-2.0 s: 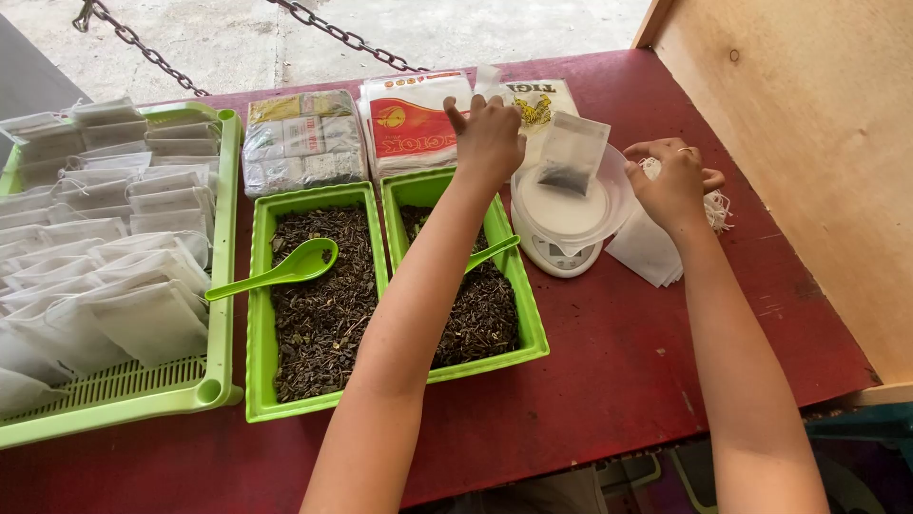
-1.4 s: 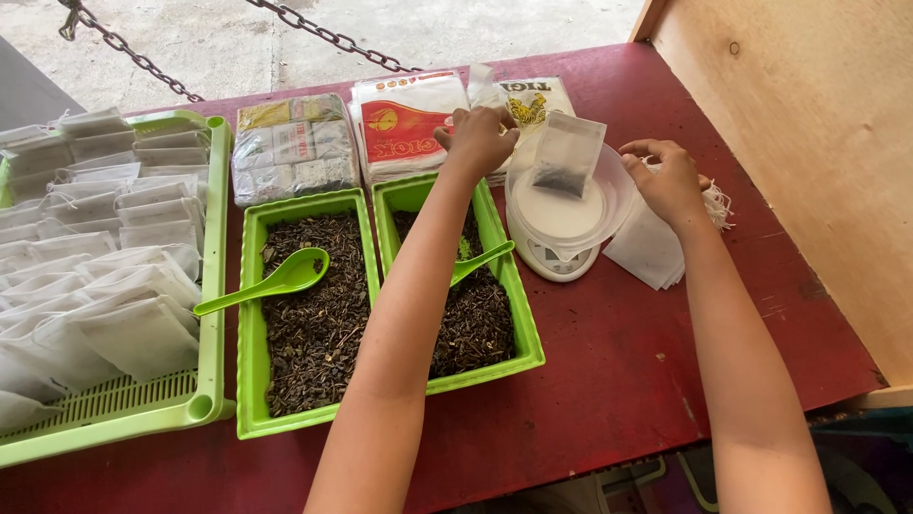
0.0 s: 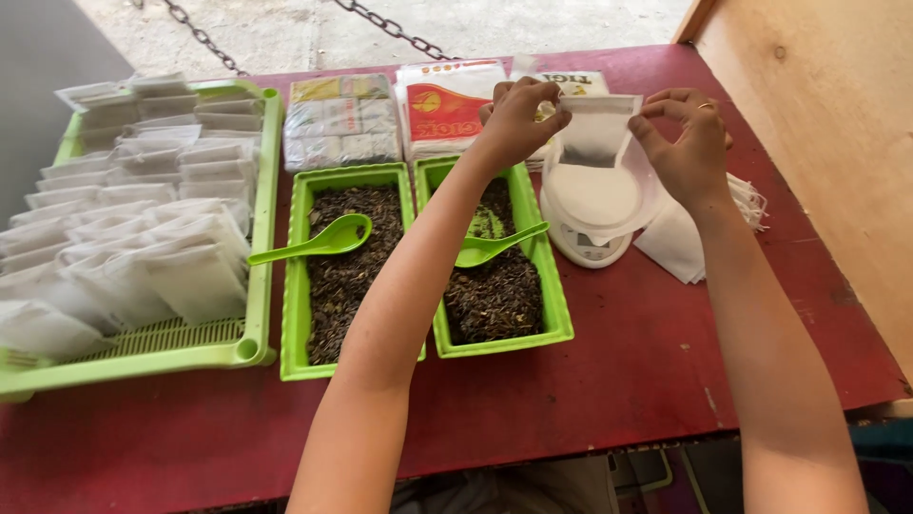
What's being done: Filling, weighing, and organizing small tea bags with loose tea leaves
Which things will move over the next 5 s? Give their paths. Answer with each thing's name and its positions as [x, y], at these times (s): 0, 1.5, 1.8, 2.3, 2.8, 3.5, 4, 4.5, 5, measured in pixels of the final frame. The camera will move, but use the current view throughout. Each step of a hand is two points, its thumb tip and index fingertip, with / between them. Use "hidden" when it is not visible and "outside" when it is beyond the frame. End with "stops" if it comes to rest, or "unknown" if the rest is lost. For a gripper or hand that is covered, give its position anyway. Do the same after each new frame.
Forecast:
white tea bag filled with tea leaves: [596, 128] outside outside stops
white drawstring tea bag: hidden hidden hidden hidden hidden [683, 243] [683, 238] [706, 189] [470, 148]
left hand: [567, 114]/[559, 113] outside outside [67, 207]/[74, 199] [473, 110]/[469, 115] [666, 210]/[672, 203] [695, 214]/[691, 207] [716, 141]/[686, 126] [447, 93]/[456, 115]
right hand: [632, 122]/[636, 121] [38, 313]/[51, 310] [76, 291]/[62, 290] [197, 208]/[189, 207] [475, 131]/[473, 121] [701, 235]/[706, 221] [691, 240]/[698, 224] [745, 154]/[742, 163] [509, 112]/[503, 116]

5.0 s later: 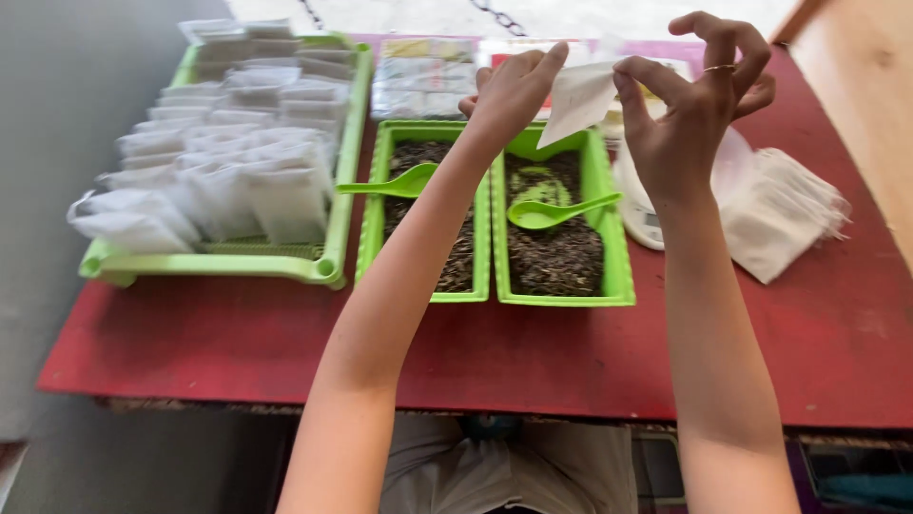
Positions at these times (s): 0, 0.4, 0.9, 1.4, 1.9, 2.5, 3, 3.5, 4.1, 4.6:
white drawstring tea bag: [576, 100] [507, 116] [519, 148] [516, 136] [511, 145] [514, 133] [517, 142] [516, 128] [510, 126] [511, 136]
left hand: [563, 43]/[557, 75] [506, 81]/[513, 98] [521, 110]/[517, 120] [494, 114]/[477, 99] [512, 122]/[504, 128] [503, 120]/[507, 125] [498, 135]/[508, 144] [486, 115]/[481, 123] [486, 110]/[487, 123] [484, 114]/[482, 118]
right hand: [622, 67]/[618, 69] [537, 88]/[538, 84] [528, 130]/[521, 111] [536, 117]/[546, 115] [520, 126]/[535, 125] [526, 127]/[520, 106] [521, 130]/[522, 127] [562, 113]/[557, 103] [538, 171]/[540, 103] [546, 125]/[553, 116]

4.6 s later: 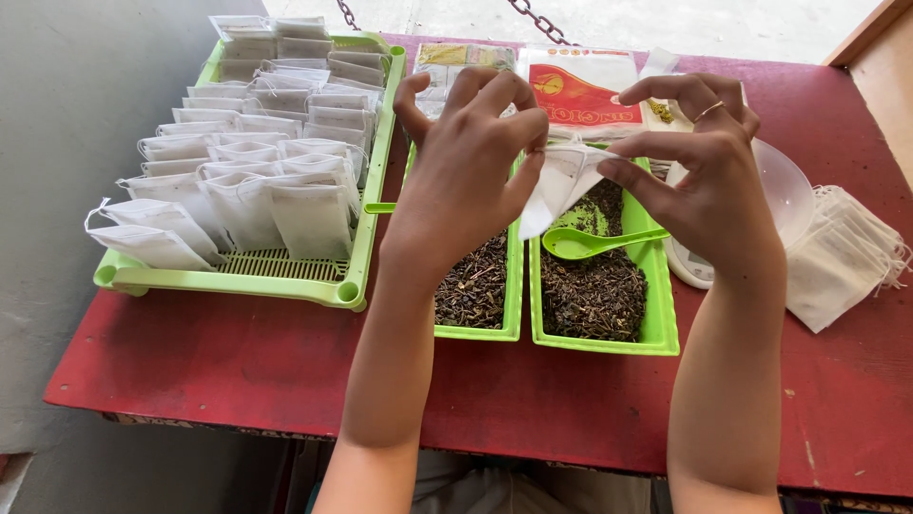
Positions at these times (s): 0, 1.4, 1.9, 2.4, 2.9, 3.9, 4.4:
white drawstring tea bag: [561, 178] [582, 153] [584, 150] [601, 162] [594, 154] [546, 179] [545, 178]
green plastic spoon: [592, 243] [592, 243] [592, 243] [592, 243] [592, 243] [593, 242] [606, 218]
left hand: [531, 152]/[530, 157] [576, 171]/[558, 151] [542, 148]/[534, 156] [594, 181]/[574, 151] [537, 237]/[511, 138] [514, 209]/[516, 163] [511, 200]/[496, 192]
right hand: [598, 165]/[606, 155] [608, 158]/[617, 146] [626, 154]/[638, 149] [617, 157]/[625, 136] [648, 163]/[671, 130] [627, 247]/[627, 234] [627, 198]/[635, 196]

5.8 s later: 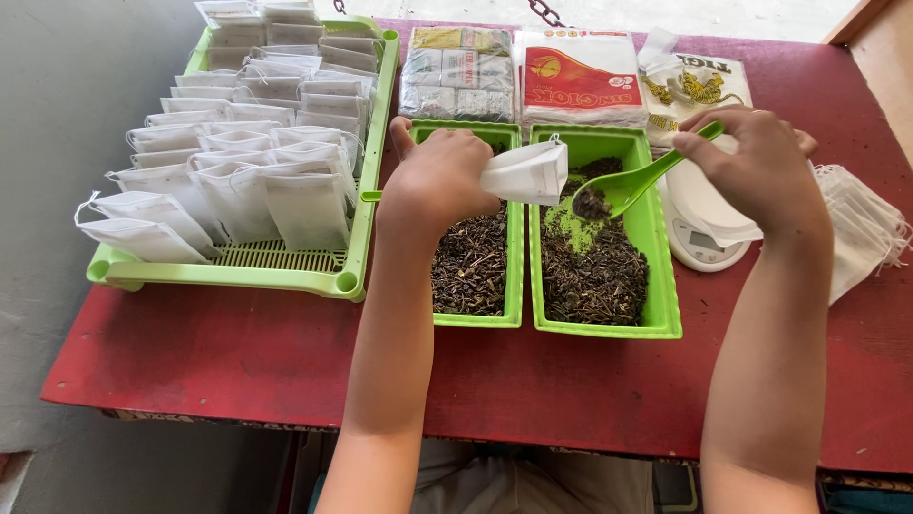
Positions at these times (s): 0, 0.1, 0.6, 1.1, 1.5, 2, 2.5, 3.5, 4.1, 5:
white drawstring tea bag: [525, 173] [525, 172] [556, 174] [563, 144] [552, 138] [526, 134] [531, 141] [552, 180] [571, 159] [524, 147]
green plastic spoon: [631, 183] [638, 172] [651, 148] [652, 118] [657, 93] [604, 195] [590, 231] [659, 144] [661, 116] [585, 219]
left hand: [486, 200]/[481, 190] [488, 201]/[481, 190] [522, 207]/[514, 198] [544, 200]/[539, 158] [545, 187]/[526, 159] [522, 181]/[491, 167] [520, 185]/[491, 174] [533, 220]/[507, 212] [571, 206]/[530, 194] [514, 187]/[484, 177]
right hand: [670, 139]/[673, 140] [694, 125]/[691, 130] [701, 106]/[704, 112] [696, 108]/[704, 112] [733, 108]/[732, 96] [619, 165]/[631, 163] [601, 216]/[603, 216] [732, 106]/[735, 108] [734, 95]/[728, 103] [614, 183]/[624, 191]

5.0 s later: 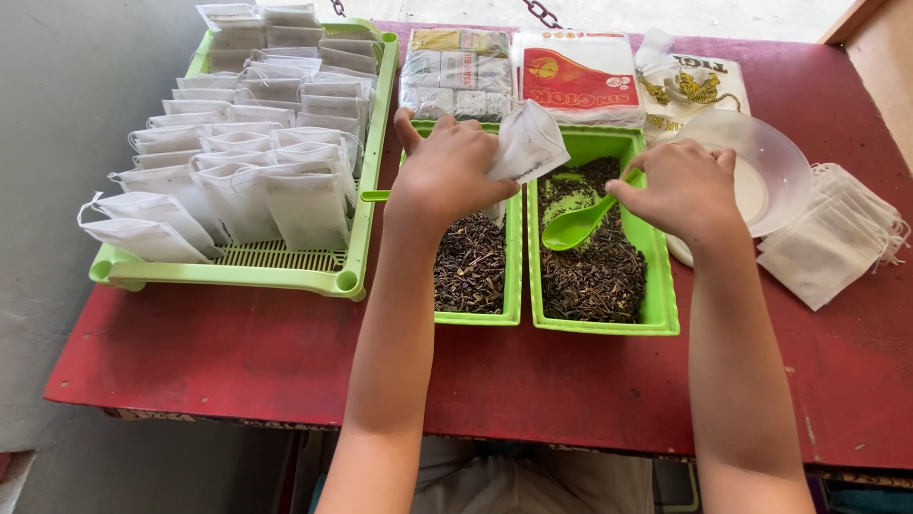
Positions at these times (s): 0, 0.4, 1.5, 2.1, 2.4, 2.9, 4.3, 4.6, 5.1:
white drawstring tea bag: [525, 147] [536, 148] [585, 171] [592, 145] [591, 117] [602, 109] [623, 110] [632, 121] [608, 163]
left hand: [516, 187]/[486, 177] [529, 189]/[496, 186] [592, 161]/[580, 168] [587, 206]/[541, 183] [583, 183]/[543, 170] [564, 169]/[561, 156] [592, 182]/[577, 178] [613, 183]/[601, 120] [598, 153]/[588, 146]
right hand: [614, 183]/[625, 191] [634, 213]/[637, 212] [594, 159]/[595, 149] [650, 126]/[652, 123] [609, 182]/[606, 124] [606, 168]/[609, 143] [617, 172]/[620, 149] [624, 147]/[624, 129] [619, 149]/[624, 129]

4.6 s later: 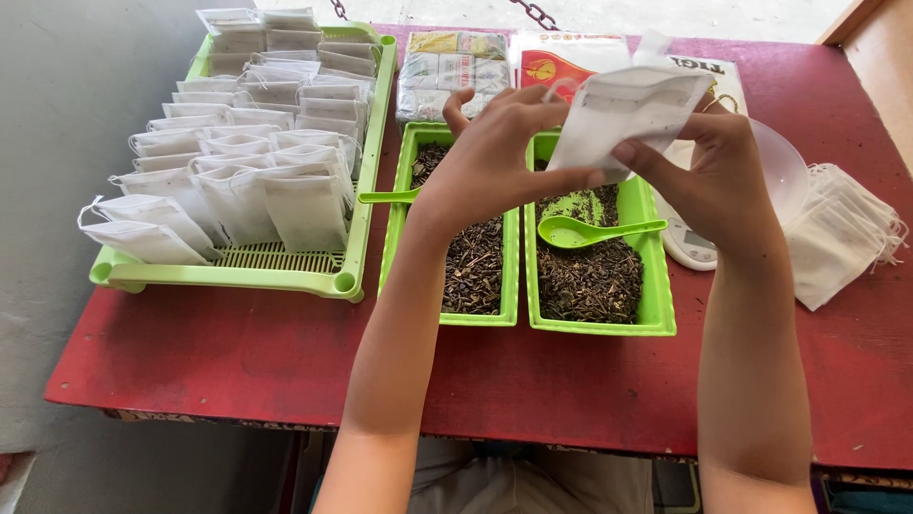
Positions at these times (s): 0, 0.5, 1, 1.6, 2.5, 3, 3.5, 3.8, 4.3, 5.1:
white drawstring tea bag: [623, 123] [600, 164] [588, 178] [594, 166] [593, 165] [585, 171] [597, 162] [611, 152] [574, 133] [579, 136]
green plastic spoon: [591, 231] [591, 231] [591, 231] [591, 231] [591, 231] [591, 231] [591, 231] [591, 231] [590, 233] [604, 184]
left hand: [604, 184]/[593, 122] [589, 154]/[580, 148] [588, 143]/[583, 143] [588, 156]/[572, 104] [582, 136]/[573, 140] [583, 137]/[572, 144] [629, 217]/[603, 118] [602, 204]/[587, 169] [552, 184]/[532, 153] [555, 187]/[535, 155]
right hand: [616, 148]/[616, 130] [610, 150]/[616, 130] [627, 148]/[603, 138] [615, 148]/[627, 131] [621, 153]/[644, 143] [611, 143]/[618, 128] [632, 129]/[639, 113] [655, 135]/[655, 113] [610, 229]/[615, 227] [626, 160]/[632, 157]

